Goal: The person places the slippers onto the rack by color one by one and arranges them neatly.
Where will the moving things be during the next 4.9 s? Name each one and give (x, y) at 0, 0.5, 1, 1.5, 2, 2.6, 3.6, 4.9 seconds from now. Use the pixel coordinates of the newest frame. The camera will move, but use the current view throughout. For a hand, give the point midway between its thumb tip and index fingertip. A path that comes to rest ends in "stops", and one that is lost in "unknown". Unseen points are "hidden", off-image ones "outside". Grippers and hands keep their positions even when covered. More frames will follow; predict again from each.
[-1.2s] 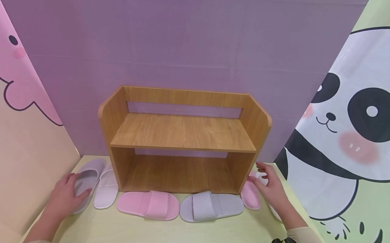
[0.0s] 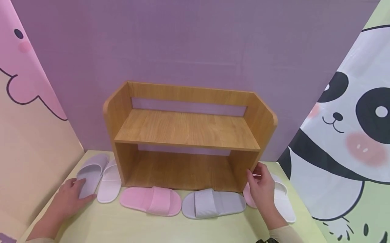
lavender slipper: (90, 177) (90, 177) (90, 175) (90, 175) (89, 170) (87, 163) (89, 150) (86, 129)
left hand: (101, 184) (101, 185) (100, 184) (100, 183) (100, 179) (98, 174) (100, 162) (101, 145)

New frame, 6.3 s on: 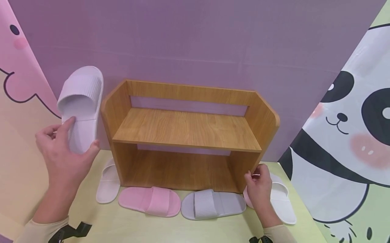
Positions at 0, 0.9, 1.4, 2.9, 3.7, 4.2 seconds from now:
lavender slipper: (82, 109) (111, 110) (122, 111) (142, 125) stops
left hand: (97, 130) (123, 132) (133, 132) (148, 136) stops

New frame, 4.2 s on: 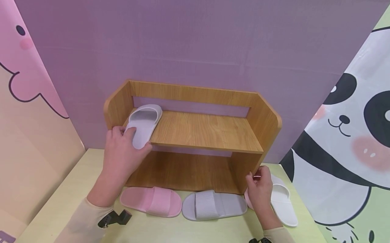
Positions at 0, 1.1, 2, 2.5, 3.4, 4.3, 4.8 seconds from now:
left hand: (151, 136) (152, 136) (139, 141) (130, 145) (132, 157) stops
right hand: (258, 170) (258, 170) (258, 170) (258, 170) (257, 171) (257, 172) (249, 187)

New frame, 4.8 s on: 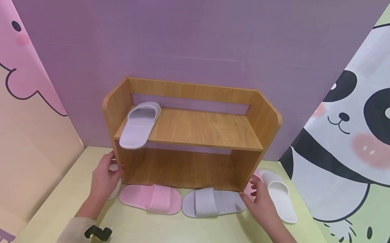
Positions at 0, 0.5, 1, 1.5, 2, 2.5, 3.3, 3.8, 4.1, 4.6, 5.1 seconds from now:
lavender slipper: (214, 202) (214, 202) (214, 202) (214, 202) (213, 204) (213, 205) (213, 205) (214, 199) (212, 193) (209, 186) (204, 180)
right hand: (249, 184) (235, 198) (230, 200) (229, 203) (231, 205) (234, 204) (235, 207) (237, 203) (235, 199) (233, 194) (229, 190)

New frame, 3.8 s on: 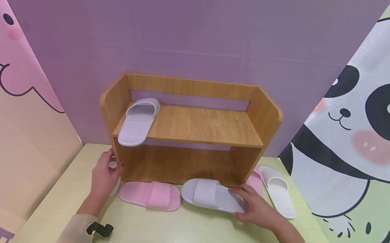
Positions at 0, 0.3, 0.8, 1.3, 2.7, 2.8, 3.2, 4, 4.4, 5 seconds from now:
lavender slipper: (214, 196) (211, 190) (208, 183) (203, 177) (201, 141) (201, 137) (198, 127) (189, 119) (185, 117) (180, 118)
right hand: (237, 200) (235, 195) (233, 191) (229, 187) (223, 157) (223, 153) (217, 143) (206, 132) (201, 129) (195, 131)

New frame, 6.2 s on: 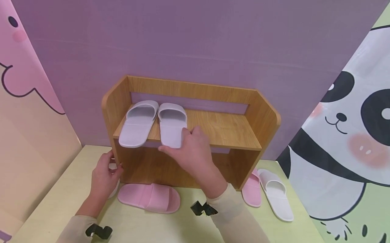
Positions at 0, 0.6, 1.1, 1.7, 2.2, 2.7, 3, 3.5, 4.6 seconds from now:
right hand: (180, 145) (176, 145) (175, 145) (174, 146) (175, 145) (183, 143) (189, 149) (201, 163) (230, 182)

